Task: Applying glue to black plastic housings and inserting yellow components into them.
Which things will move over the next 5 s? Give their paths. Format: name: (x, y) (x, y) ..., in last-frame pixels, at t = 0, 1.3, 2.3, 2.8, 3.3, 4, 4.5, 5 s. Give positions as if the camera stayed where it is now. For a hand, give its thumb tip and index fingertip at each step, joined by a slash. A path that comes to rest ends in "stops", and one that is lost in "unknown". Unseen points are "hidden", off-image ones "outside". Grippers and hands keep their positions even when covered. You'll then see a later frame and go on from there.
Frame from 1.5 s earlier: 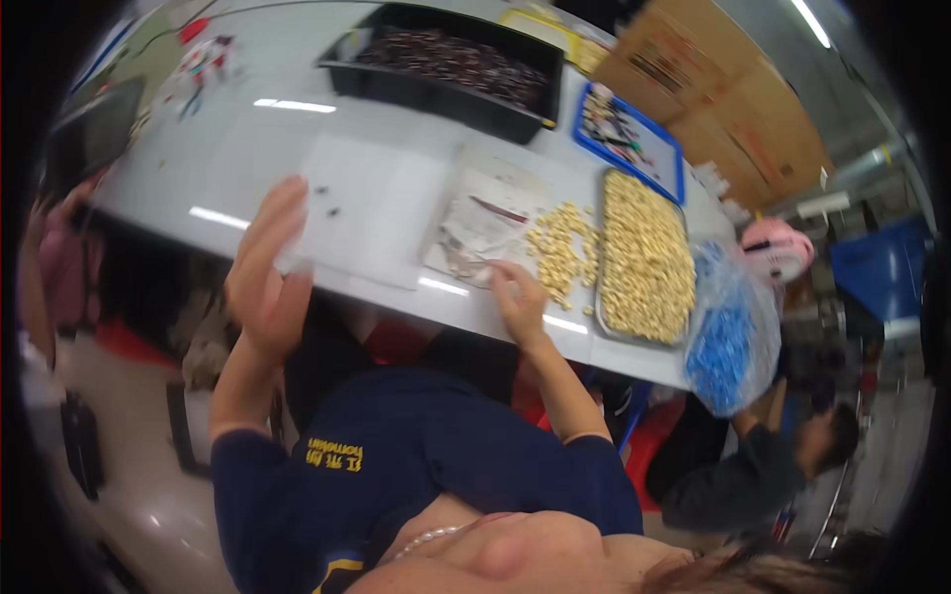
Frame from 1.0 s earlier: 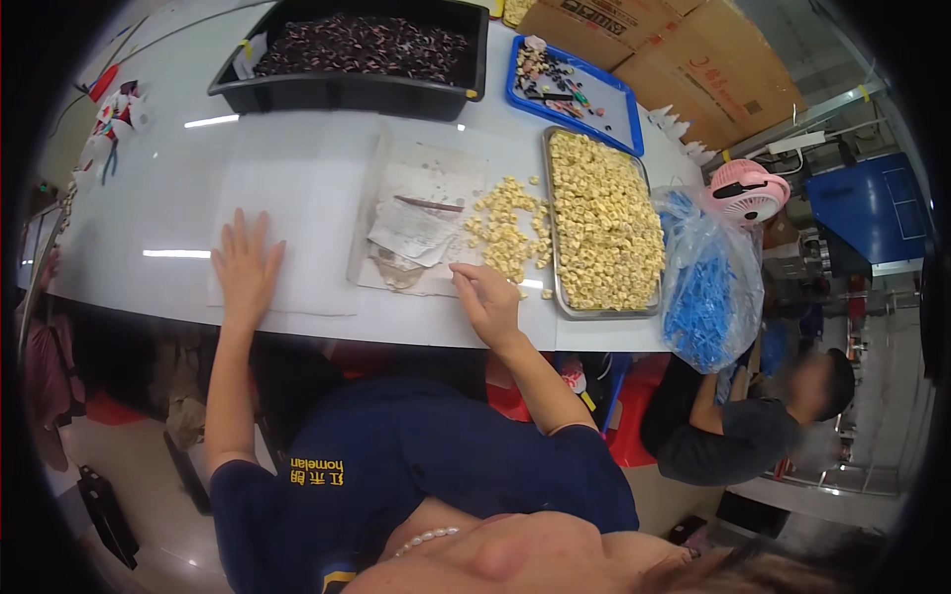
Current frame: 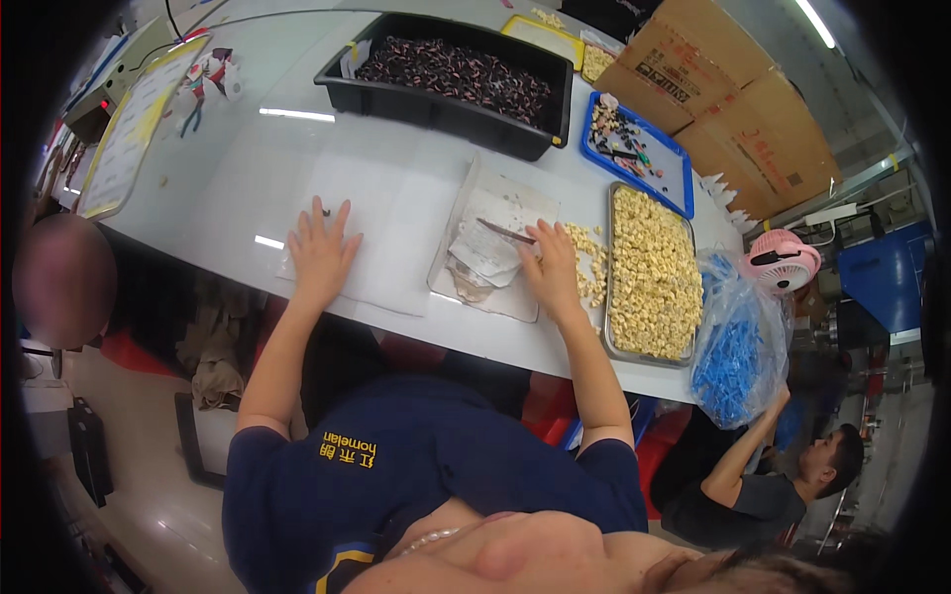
left hand: (353, 237)/(344, 202) (358, 248)/(345, 219) stops
right hand: (527, 249)/(533, 229) (440, 114)/(451, 80) (460, 102)/(462, 88) (467, 81)/(472, 67) (470, 66)/(477, 57) (409, 103)/(410, 71) (426, 88)/(431, 78) (425, 57)/(429, 50)

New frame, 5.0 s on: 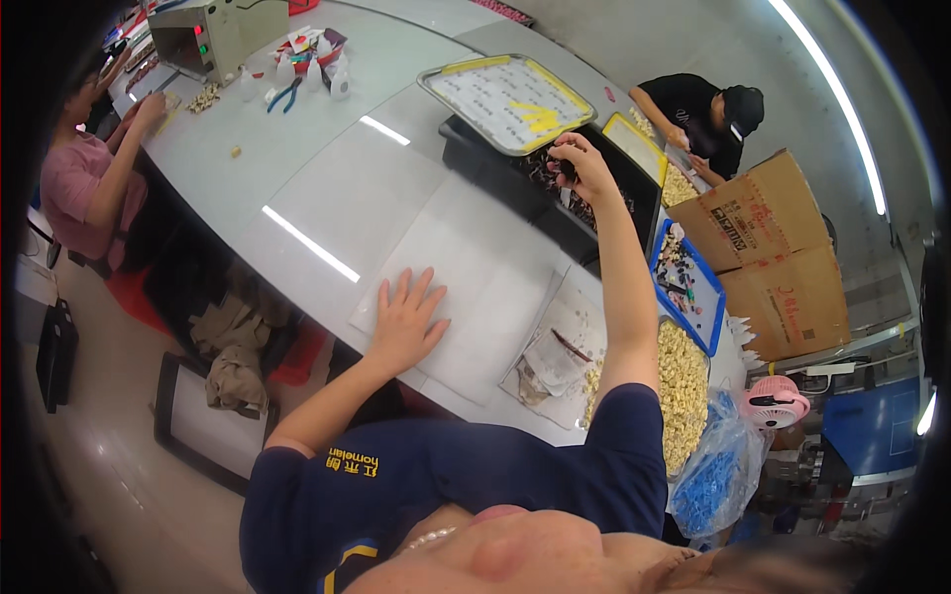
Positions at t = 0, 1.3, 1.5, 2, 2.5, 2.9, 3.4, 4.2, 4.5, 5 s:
pile of black C-shaped plastic housings: (566, 168) (474, 269) (474, 269) (474, 269) (474, 269) (474, 269) (465, 275) stops
left hand: (442, 323)/(440, 291) (453, 339)/(459, 292) (453, 335)/(458, 294) (450, 333)/(450, 296) (448, 334)/(467, 311) (528, 485)/(581, 500) (414, 593)/outside unknown
right hand: (551, 153)/(556, 146) (530, 240)/(523, 222) (571, 173)/(567, 169) (539, 168)/(563, 139) (570, 161)/(573, 158) (549, 178)/(548, 175) (479, 235)/(479, 226) (474, 255)/(483, 231) (477, 271)/(485, 243) (497, 327)/(498, 294)

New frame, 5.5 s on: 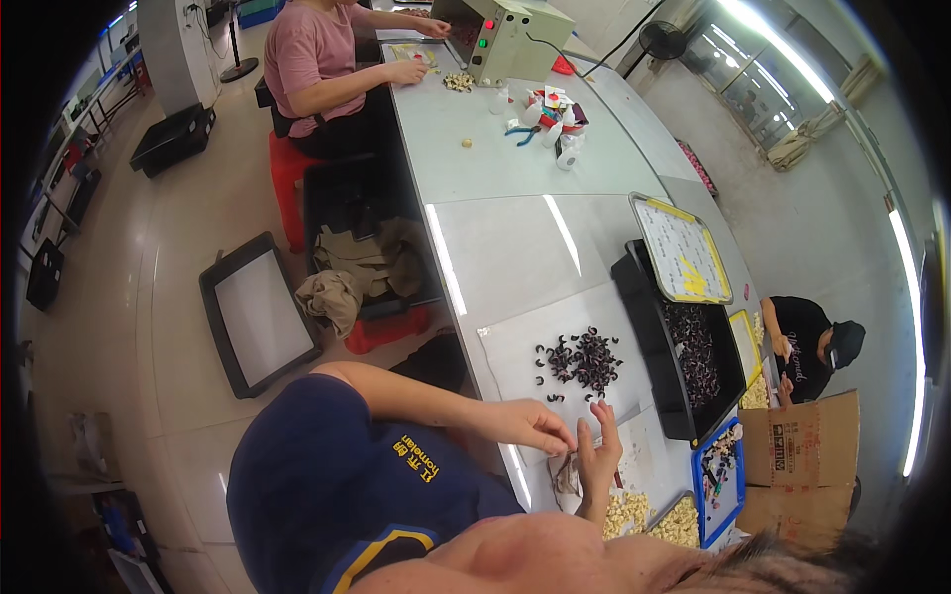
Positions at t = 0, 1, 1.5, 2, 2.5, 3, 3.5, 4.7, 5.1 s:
left hand: (561, 448)/(571, 446) (539, 420)/(557, 386) (539, 420)/(556, 390) (536, 416)/(557, 393) (565, 395)/(579, 357) (563, 382)/(580, 344) (558, 403)/(581, 365) (570, 382)/(582, 345) (571, 382)/(580, 346)
right hand: (584, 424)/(595, 406) (578, 372)/(598, 343) unknown

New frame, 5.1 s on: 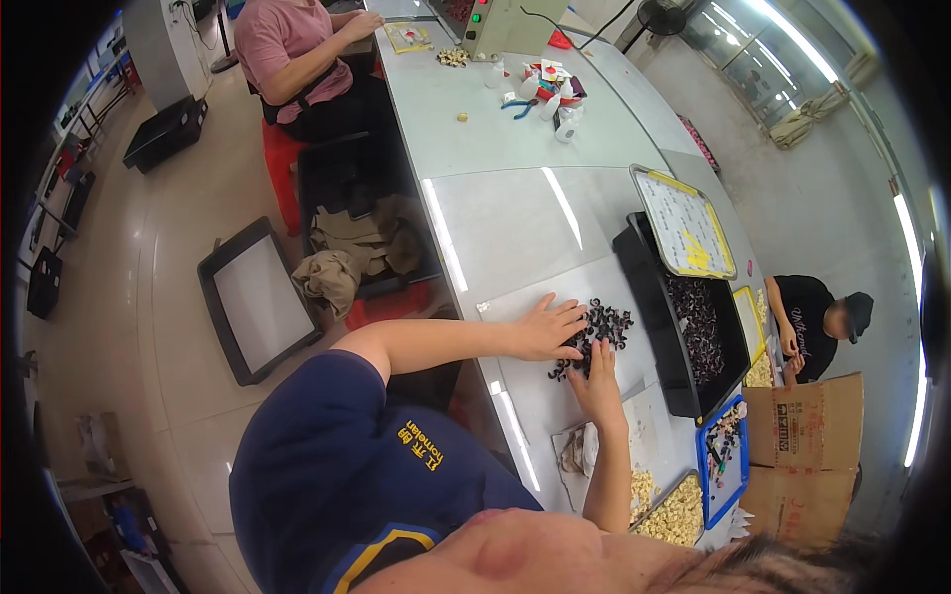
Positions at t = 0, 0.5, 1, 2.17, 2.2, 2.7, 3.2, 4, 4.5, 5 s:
left hand: (574, 358)/(583, 321) (565, 363)/(576, 323) (559, 376)/(573, 329) (555, 377)/(568, 329) (555, 377)/(568, 329) (555, 375)/(569, 328) (561, 368)/(575, 327) (575, 375)/(601, 349) (567, 360)/(583, 350) (521, 380)/(533, 377)
right hand: (571, 373)/(599, 342) (564, 378)/(589, 347) (564, 372)/(594, 343) (562, 378)/(588, 346) (561, 378)/(588, 346) (563, 381)/(589, 353) (561, 388)/(582, 360) (574, 469)/(586, 453) (605, 499)/(612, 493) (655, 457)/(659, 450)

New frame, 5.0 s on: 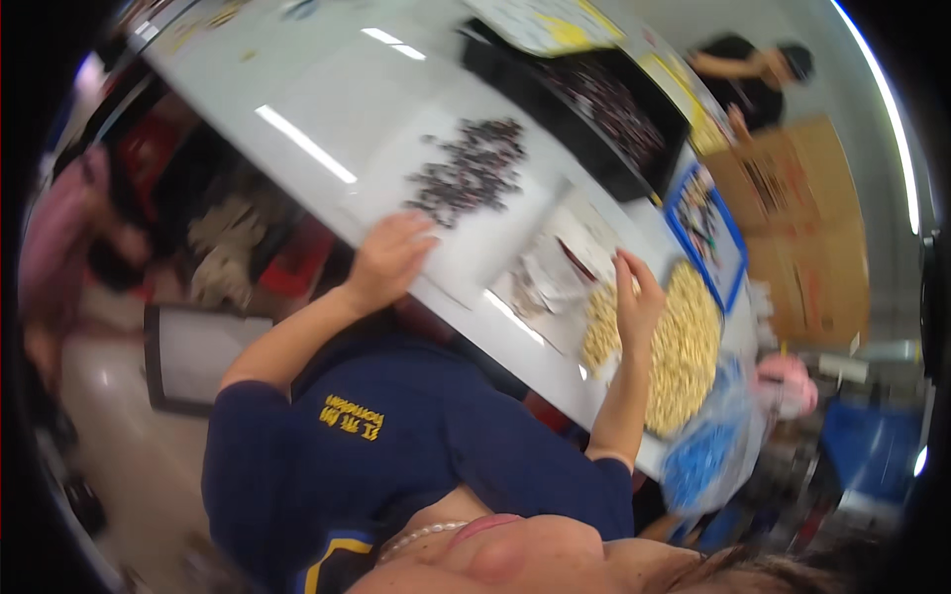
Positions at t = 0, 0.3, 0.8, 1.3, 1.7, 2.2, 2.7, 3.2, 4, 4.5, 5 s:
white glue bottle with blue nozzle: hidden hidden hidden hidden hidden hidden hidden hidden (760, 317) (761, 324) (754, 248)
left hand: (421, 250)/(429, 240) (417, 302)/(428, 297) (415, 297)/(429, 287) (419, 578)/(610, 532) (391, 540)/(434, 564) (469, 287)/(487, 283) (422, 241)/(434, 223) (403, 239)/(418, 221) (399, 237)/(408, 222) (403, 239)/(415, 224) (423, 241)/(440, 229)
right hand: (622, 262)/(623, 251) (593, 249)/(591, 239) (586, 258)/(585, 246) (582, 294)/(583, 282) (586, 309)/(589, 295) (695, 305)/(696, 299) (774, 326)/(772, 325) (763, 306)/(768, 307) (756, 306)/(764, 306) (777, 309)/(780, 308) (771, 253)/(774, 239)

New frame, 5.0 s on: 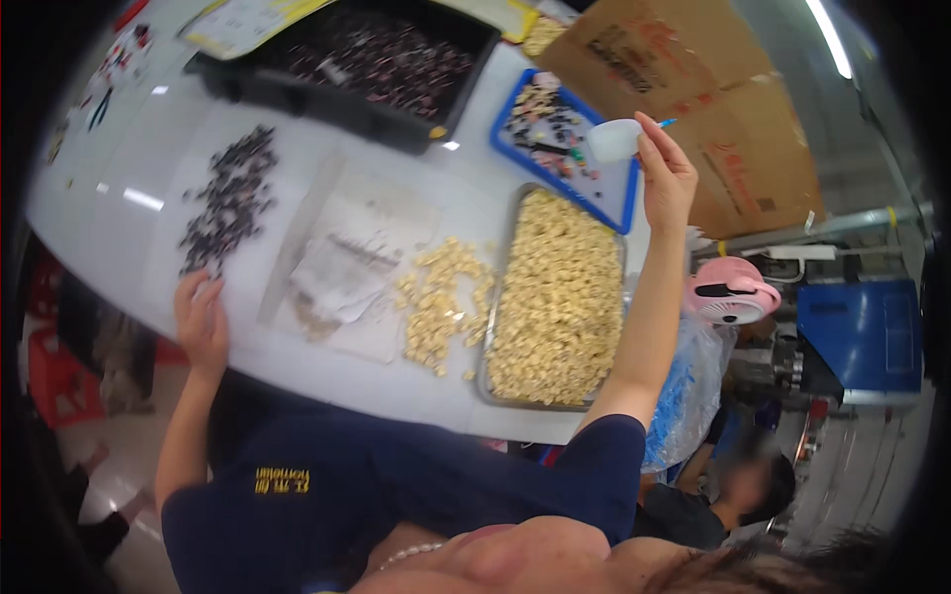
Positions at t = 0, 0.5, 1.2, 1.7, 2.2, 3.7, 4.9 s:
white glue bottle with blue nozzle: (617, 140) (434, 263) (369, 325) (394, 314) (393, 300) (333, 293) (339, 289)
left hand: (210, 300)/(215, 283) (218, 303)/(223, 291) (186, 276)/(184, 257) (190, 270)/(187, 263) (242, 294)/(241, 287) (228, 261)/(223, 249) (303, 277)/(302, 254)
right hand: (643, 139)/(644, 119) (443, 272)/(469, 250) (365, 331)/(387, 293) (378, 324)/(401, 296) (380, 307)/(394, 286) (329, 320)/(354, 294) (328, 314)/(356, 291)

